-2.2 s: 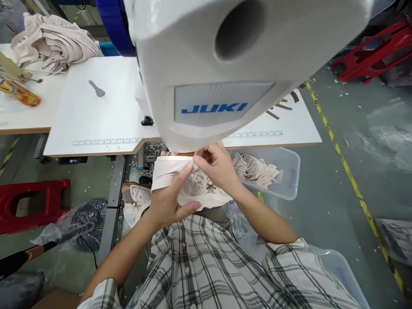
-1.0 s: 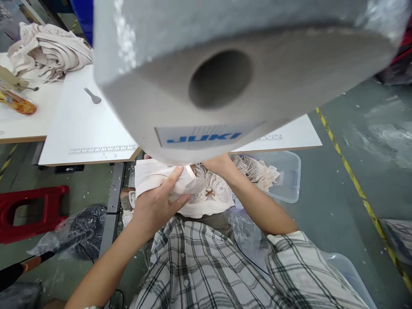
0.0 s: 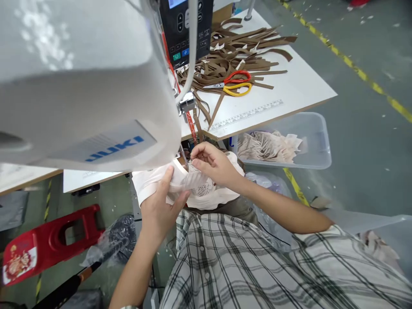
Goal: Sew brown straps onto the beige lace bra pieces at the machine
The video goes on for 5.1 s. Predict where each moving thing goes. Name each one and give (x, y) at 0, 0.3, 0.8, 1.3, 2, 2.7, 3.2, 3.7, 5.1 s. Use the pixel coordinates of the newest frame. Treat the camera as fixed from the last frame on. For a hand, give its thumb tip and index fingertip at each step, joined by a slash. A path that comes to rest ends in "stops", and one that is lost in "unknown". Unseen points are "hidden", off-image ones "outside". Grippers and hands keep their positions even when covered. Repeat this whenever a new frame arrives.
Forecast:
beige lace bra with brown straps: (187, 182) (186, 183) (184, 184) (186, 183) (208, 205) (198, 212) (205, 233) (247, 174) outside
left hand: (185, 191)/(170, 168) (184, 190)/(168, 168) (183, 188)/(166, 167) (189, 193)/(158, 168) (206, 215)/(214, 196) (194, 217)/(198, 223) unknown
right hand: (192, 161)/(192, 157) (189, 173)/(191, 166) (192, 174)/(193, 167) (190, 188)/(194, 171) (216, 208)/(226, 212) (208, 209)/(210, 208) (204, 206)/(203, 213) unknown

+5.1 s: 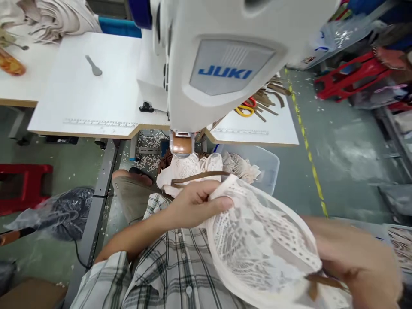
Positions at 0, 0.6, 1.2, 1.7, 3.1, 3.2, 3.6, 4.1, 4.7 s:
beige lace bra with brown straps: (264, 245) (198, 202) (199, 185) (195, 189) (195, 194) (192, 195) (190, 190) (193, 188) (193, 189)
left hand: (229, 204)/(227, 210) (177, 197)/(172, 206) (172, 168)/(176, 167) (189, 180)/(186, 186) (184, 174)/(184, 176) (185, 175)/(186, 175) (183, 175)/(184, 177) (184, 181)/(189, 180) (188, 179)/(186, 181)
right hand: (280, 274)/(248, 230) (283, 163)/(286, 174) (215, 168)/(219, 175) (192, 182)/(191, 184) (192, 186)/(186, 188) (192, 186)/(186, 188) (189, 183)/(184, 185) (192, 174)/(192, 181) (192, 181)/(191, 185)

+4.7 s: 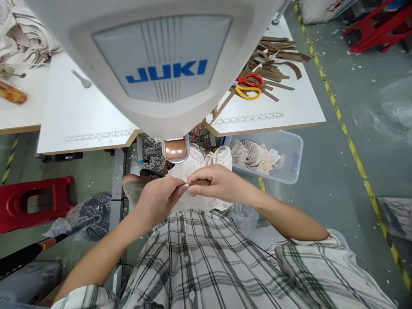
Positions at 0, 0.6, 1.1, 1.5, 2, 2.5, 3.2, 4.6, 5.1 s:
beige lace bra with brown straps: (192, 197) (195, 178) (196, 175) (185, 174) (189, 172) (194, 166) (204, 163) (163, 193) (172, 187)
left hand: (185, 187)/(184, 189) (168, 165)/(175, 158) (159, 161)/(174, 156) (158, 158)/(173, 155) (163, 165)/(175, 154) (167, 160)/(172, 146) (171, 157)/(176, 146) (148, 181)/(154, 185) (148, 177)/(151, 183)
right hand: (190, 190)/(190, 193) (185, 153)/(197, 154) (183, 150)/(196, 152) (186, 154)/(178, 149) (190, 157)/(184, 142) unknown

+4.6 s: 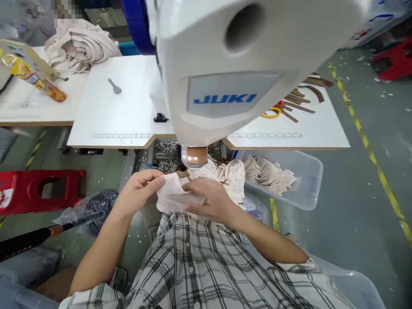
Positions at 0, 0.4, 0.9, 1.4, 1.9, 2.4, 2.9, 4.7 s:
beige lace bra with brown straps: (180, 194) (186, 191) (195, 195) (193, 193) (193, 197) (194, 189) (199, 196) (195, 198)
left hand: (169, 180)/(172, 186) (165, 178)/(165, 184) (173, 175)/(174, 175) (177, 166)/(178, 166) (179, 182)/(178, 186) (177, 182)/(173, 189) (180, 182)/(184, 188) (175, 178)/(179, 185)
right hand: (183, 207)/(183, 197) (179, 181)/(180, 179) (186, 184)/(183, 181) (181, 184)/(181, 178) (185, 179)/(187, 177) (190, 202)/(188, 202) (186, 184)/(183, 176) unknown

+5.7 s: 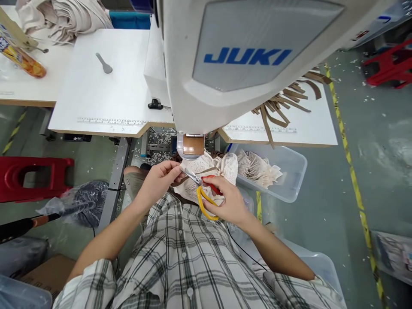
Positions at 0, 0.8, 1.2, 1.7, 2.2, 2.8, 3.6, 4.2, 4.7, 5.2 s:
beige lace bra with brown straps: (198, 182) (190, 202) (192, 198) (195, 193) (197, 189) (210, 164) (211, 161) stops
scissors with red and yellow handles: (205, 193) hidden hidden hidden (256, 112) stops
left hand: (183, 166)/(184, 173) (156, 166)/(160, 163) unknown

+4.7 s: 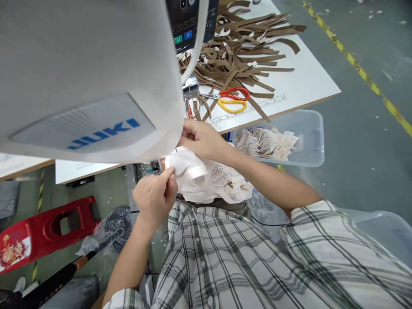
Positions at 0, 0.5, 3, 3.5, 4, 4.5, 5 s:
beige lace bra with brown straps: (196, 172) (194, 172) (195, 230) (208, 226) (187, 245) (195, 212) (195, 202)
left hand: (170, 176)/(173, 170) (167, 178)/(171, 172) outside (159, 221)/(163, 203) (165, 236)/(172, 230) (119, 184)/(115, 184) (99, 188)/(95, 186)
right hand: (176, 139)/(174, 138) (175, 139)/(173, 139) (223, 211)/(222, 200) (206, 233)/(194, 230) (196, 263)/(182, 267) (204, 211)/(208, 215) (233, 187)/(237, 180)

